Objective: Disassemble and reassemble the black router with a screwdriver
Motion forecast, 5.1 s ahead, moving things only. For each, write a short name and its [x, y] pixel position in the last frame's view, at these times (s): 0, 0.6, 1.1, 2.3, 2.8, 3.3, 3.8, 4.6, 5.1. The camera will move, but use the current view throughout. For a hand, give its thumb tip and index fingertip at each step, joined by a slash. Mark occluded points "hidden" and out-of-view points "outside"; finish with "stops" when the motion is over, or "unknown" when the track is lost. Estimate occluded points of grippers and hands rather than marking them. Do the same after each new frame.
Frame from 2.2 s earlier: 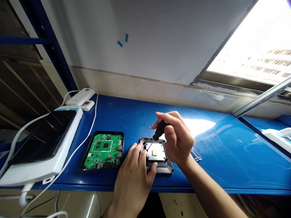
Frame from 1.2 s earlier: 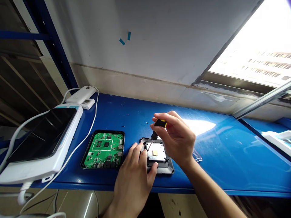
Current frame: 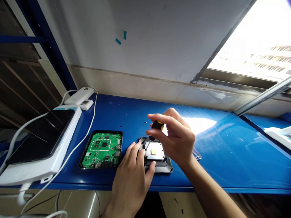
black and yellow screwdriver: [155, 132] [158, 130] [161, 132] [156, 132] [155, 132] [155, 132] [157, 133] [155, 131] [165, 126]
right hand: [146, 129]/[148, 117] [146, 131]/[146, 120] [157, 125]/[149, 114] [157, 126]/[150, 114] [150, 130]/[149, 120] [155, 126]/[151, 119] [151, 128]/[150, 121] [147, 127]/[147, 121] [161, 116]/[171, 101]

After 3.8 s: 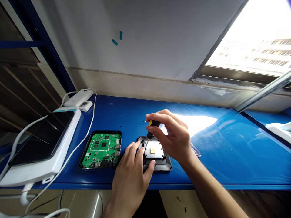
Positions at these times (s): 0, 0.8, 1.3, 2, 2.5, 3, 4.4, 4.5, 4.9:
black and yellow screwdriver: [151, 131] [150, 130] [161, 123] [166, 124] hidden hidden [173, 130] stops
black router cover with metal plate: [153, 154] [153, 154] [153, 154] [155, 154] [173, 141] stops
green circuit board: [102, 150] [102, 150] [102, 150] [102, 150] [102, 150] [102, 150] [132, 151] [133, 152] [134, 153]
black router housing shell: [101, 151] [101, 151] [101, 151] [101, 151] [101, 151] [101, 151] [133, 152] [133, 153] [134, 155]
left hand: [148, 158]/[144, 149] [149, 158]/[144, 149] [150, 158]/[145, 148] [152, 166]/[152, 151] [160, 167]/[160, 152] [116, 162]/[110, 153] [125, 165]/[124, 130] [126, 167]/[125, 130] [131, 180]/[128, 133]
right hand: [148, 127]/[146, 120] [144, 126]/[143, 120] [158, 114]/[167, 99] [162, 123]/[163, 117] [167, 119]/[167, 117] [169, 117]/[165, 118] [152, 149]/[150, 151] [152, 147]/[151, 151] [150, 143]/[152, 151]

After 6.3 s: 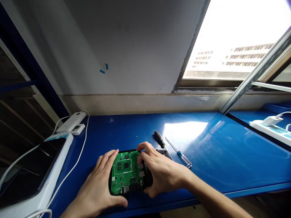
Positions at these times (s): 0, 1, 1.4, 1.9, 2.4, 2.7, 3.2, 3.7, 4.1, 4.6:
green circuit board: [127, 172] [125, 176] [125, 175] [121, 174] [120, 171] [119, 173] [117, 164] [120, 163] [120, 162] [120, 158]
black router housing shell: [130, 173] [128, 176] [128, 175] [125, 174] [124, 171] [123, 172] [123, 169] [125, 170] [126, 169] [126, 166]
left hand: [121, 198]/[118, 151] [118, 206]/[119, 154] [120, 200]/[117, 151] [121, 201]/[118, 150] [121, 198]/[120, 152] [118, 195]/[119, 151] [116, 201]/[120, 154] [115, 213]/[120, 157] [113, 208]/[120, 157] [109, 196]/[119, 153]
right hand: [150, 197]/[138, 164] [148, 201]/[137, 168] [145, 194]/[136, 167] [145, 196]/[138, 170] [144, 192]/[135, 161] [144, 195]/[140, 172] [146, 204]/[136, 168] [145, 205]/[135, 169] [144, 198]/[136, 172] [141, 192]/[129, 154]

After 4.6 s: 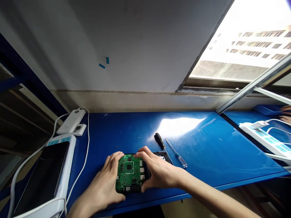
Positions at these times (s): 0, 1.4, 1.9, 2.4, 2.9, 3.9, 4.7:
green circuit board: [130, 173] [131, 168] [132, 170] [137, 168] [135, 169] [137, 167] [132, 181]
left hand: [118, 193]/[124, 156] [115, 181]/[124, 148] [118, 182]/[124, 150] [121, 178]/[125, 149] [117, 180]/[122, 151] [125, 185]/[131, 151] [150, 217]/[125, 145]
right hand: [145, 191]/[134, 158] [141, 173]/[139, 146] [141, 192]/[136, 150] [143, 188]/[142, 146] [142, 188]/[139, 149] [141, 185]/[143, 145] [137, 216]/[143, 150]

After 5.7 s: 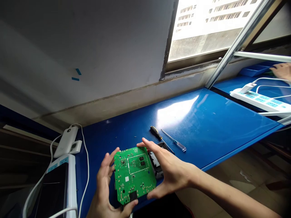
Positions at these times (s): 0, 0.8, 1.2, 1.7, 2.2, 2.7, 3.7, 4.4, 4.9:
green circuit board: [135, 174] [134, 171] [133, 172] [136, 170] [137, 170] [137, 175] [125, 178] [130, 160] [131, 170]
left hand: [130, 187]/[107, 154] [127, 186]/[107, 161] [126, 185]/[109, 161] [128, 181]/[122, 162] [128, 179]/[130, 159] [133, 185]/[122, 157] [133, 210]/[112, 154] [129, 183]/[107, 157] [125, 189]/[113, 159]
right hand: [150, 201]/[145, 139] [150, 195]/[141, 141] [148, 194]/[139, 143] [150, 191]/[138, 144] [148, 187]/[132, 150] [144, 201]/[128, 156] [146, 201]/[131, 151] [147, 168]/[137, 138] [147, 171]/[130, 149]

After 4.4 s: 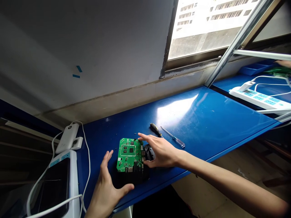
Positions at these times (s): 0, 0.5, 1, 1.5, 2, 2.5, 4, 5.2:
black router cover with metal plate: [151, 154] [151, 154] [151, 154] [151, 154] [151, 154] [151, 154] [158, 155] [143, 174]
green circuit board: [130, 156] [127, 165] [128, 157] [127, 166] [125, 168] [127, 169] [128, 174] [128, 174]
black router housing shell: [131, 171] [131, 171] [133, 170] [132, 169] [132, 169] [133, 169] [132, 169] [125, 183]
left hand: [129, 177]/[107, 152] [126, 184]/[114, 154] [127, 184]/[116, 151] [128, 183]/[117, 153] [127, 183]/[120, 154] [128, 184]/[120, 154] [127, 183]/[125, 159] [138, 188]/[128, 152]
right hand: [146, 162]/[137, 134] [146, 166]/[130, 144] [149, 160]/[136, 138] [148, 167]/[134, 146] [148, 168]/[134, 147] [147, 170]/[134, 150] [173, 172]/[156, 140] [159, 189]/[141, 145]

